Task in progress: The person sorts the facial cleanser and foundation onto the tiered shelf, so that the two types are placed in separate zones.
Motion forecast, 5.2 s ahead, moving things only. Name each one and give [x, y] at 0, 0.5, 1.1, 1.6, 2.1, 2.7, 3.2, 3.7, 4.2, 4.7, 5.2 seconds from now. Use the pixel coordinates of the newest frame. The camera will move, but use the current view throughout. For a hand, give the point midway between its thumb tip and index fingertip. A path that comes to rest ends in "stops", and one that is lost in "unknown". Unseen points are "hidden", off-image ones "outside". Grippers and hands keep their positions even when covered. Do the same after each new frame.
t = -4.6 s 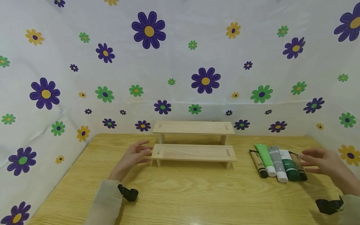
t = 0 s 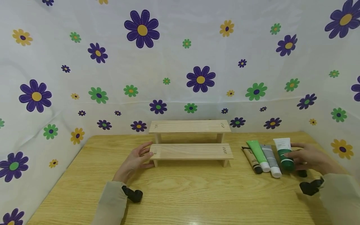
white and dark green tube: [285, 154] [280, 145] [272, 138] [265, 134] [256, 132] [247, 129] [240, 126] [233, 123] [227, 120] [222, 117] [216, 116]
right hand: [286, 148] [281, 141] [273, 134] [266, 130] [258, 128] [248, 125] [241, 122] [235, 119] [228, 117] [224, 116] [218, 116]

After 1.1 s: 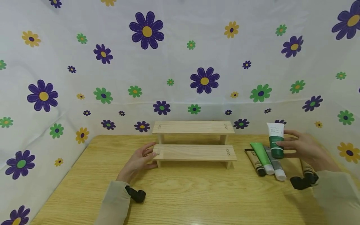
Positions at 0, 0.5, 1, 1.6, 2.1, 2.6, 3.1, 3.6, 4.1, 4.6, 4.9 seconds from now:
white and dark green tube: [276, 140] [269, 136] [260, 134] [251, 130] [243, 128] [237, 125] [230, 121] [225, 119] [220, 117] [214, 117] [211, 116]
right hand: [278, 136] [271, 132] [262, 130] [252, 126] [245, 124] [238, 121] [231, 118] [227, 117] [222, 117] [216, 119] [213, 118]

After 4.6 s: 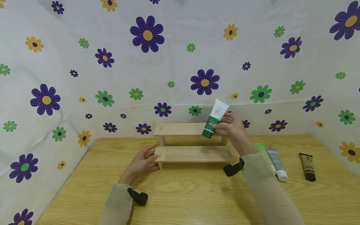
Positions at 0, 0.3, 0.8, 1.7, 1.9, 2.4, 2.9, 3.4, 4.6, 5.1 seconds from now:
white and dark green tube: [215, 118] [211, 117] [204, 117] [189, 116] [184, 115] [174, 116] [170, 115] stops
right hand: [217, 120] [213, 119] [205, 119] [191, 117] [186, 116] [176, 117] [173, 117] [182, 119] [220, 114] [229, 114]

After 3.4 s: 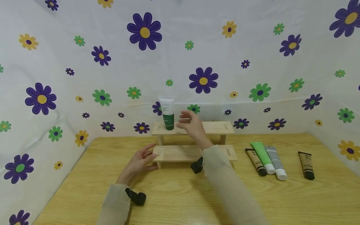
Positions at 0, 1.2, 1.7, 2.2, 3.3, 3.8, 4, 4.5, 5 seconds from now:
right hand: [180, 118] [219, 113] [228, 113] [236, 114] [260, 120] [267, 125] [268, 127] [274, 133] [277, 139]

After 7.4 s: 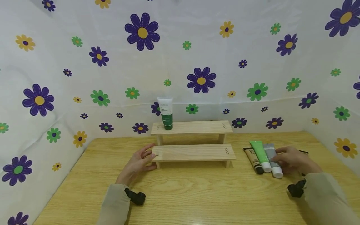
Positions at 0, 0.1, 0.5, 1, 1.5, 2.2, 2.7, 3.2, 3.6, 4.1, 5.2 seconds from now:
gray tube with white cap: [273, 159] [274, 158] [276, 152] [272, 144] [266, 135] [261, 130] [256, 128] [252, 125] [248, 121] [245, 119] [235, 115]

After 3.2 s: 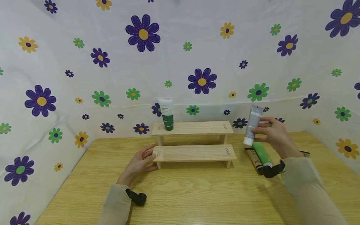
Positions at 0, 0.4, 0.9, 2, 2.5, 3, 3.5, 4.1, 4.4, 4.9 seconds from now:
gray tube with white cap: [253, 126] [249, 121] [245, 119] [235, 115] [229, 114] [224, 114] [218, 114] [208, 114] [204, 113] [196, 112]
right hand: [253, 123] [249, 120] [243, 118] [235, 116] [229, 114] [222, 114] [216, 114] [208, 113] [204, 114] [197, 113]

